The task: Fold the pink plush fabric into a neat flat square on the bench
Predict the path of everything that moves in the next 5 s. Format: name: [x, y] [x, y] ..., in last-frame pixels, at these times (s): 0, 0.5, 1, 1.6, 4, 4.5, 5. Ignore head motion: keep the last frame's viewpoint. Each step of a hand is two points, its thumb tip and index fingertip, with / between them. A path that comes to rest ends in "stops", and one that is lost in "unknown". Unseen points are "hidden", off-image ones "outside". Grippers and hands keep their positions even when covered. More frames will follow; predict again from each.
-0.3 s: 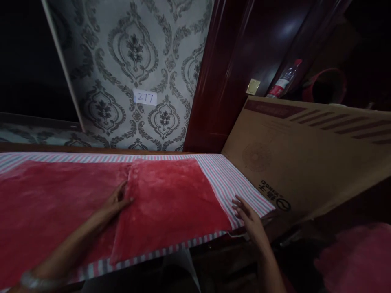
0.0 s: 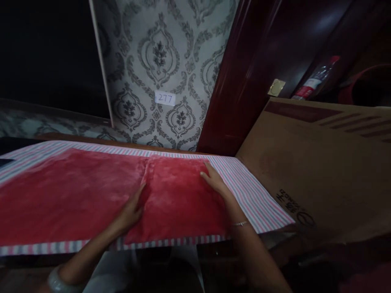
pink plush fabric: [125, 195] [126, 195] [126, 195] [126, 195] [168, 192] [165, 190] [172, 192]
left hand: [142, 207]/[145, 184] [183, 166]/[179, 157] [172, 171]/[168, 164] [167, 186]/[165, 175] unknown
right hand: [202, 173]/[204, 163] [190, 161]/[189, 157] [193, 168]/[193, 164] [192, 166]/[194, 162] [197, 188]/[196, 177] [192, 171]/[187, 175] [209, 178]/[208, 178]

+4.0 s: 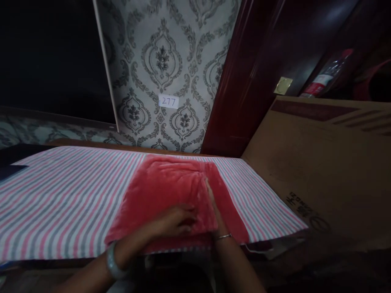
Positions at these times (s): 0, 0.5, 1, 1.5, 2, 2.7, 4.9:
pink plush fabric: [174, 195] [172, 193] [178, 195] [176, 195] [177, 194] [177, 194] [178, 117]
right hand: [204, 191]/[203, 179] [198, 174]/[193, 178] [216, 181]/[215, 180] [207, 163]/[207, 159] [212, 166]/[215, 160] [225, 193]/[227, 180] [240, 106]/[240, 101]

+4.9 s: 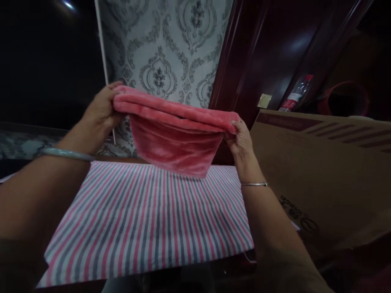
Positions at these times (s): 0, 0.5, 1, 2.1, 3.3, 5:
pink plush fabric: [176, 130] [148, 199] [144, 198] [145, 200] stops
right hand: [230, 121]/[230, 116] [189, 221]/[192, 209] [191, 232]/[197, 213] [193, 242]/[193, 228] [180, 167]/[179, 167] [159, 173]/[158, 167]

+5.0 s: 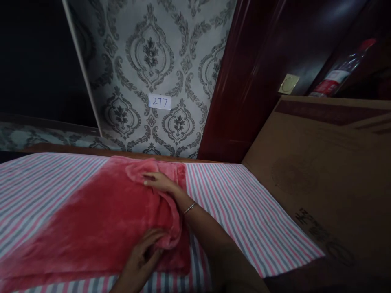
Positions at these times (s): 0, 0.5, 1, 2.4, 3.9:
pink plush fabric: [125, 212] [135, 211] [141, 211] [135, 204] [136, 208]
left hand: [164, 245]/[167, 235] [141, 216]/[149, 205] [120, 174]/[119, 166] unknown

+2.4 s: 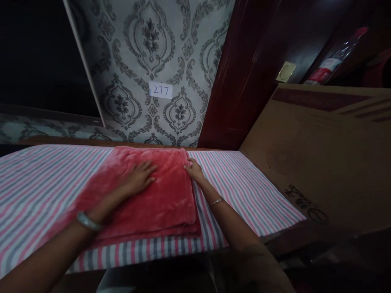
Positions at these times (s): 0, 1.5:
right hand: [185, 167]/[186, 160] [166, 209]/[167, 191]

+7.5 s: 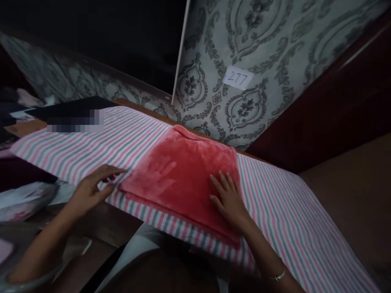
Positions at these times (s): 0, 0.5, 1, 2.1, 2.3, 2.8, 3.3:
pink plush fabric: [186, 175] [191, 171] [192, 173] stops
left hand: [122, 182]/[131, 168] [165, 179]/[168, 163] unknown
right hand: [209, 193]/[208, 174] [204, 200]/[211, 182] [211, 148]/[213, 139] [216, 155]/[220, 148] [213, 161]/[217, 154] [219, 162]/[217, 156] [218, 158]/[216, 155]

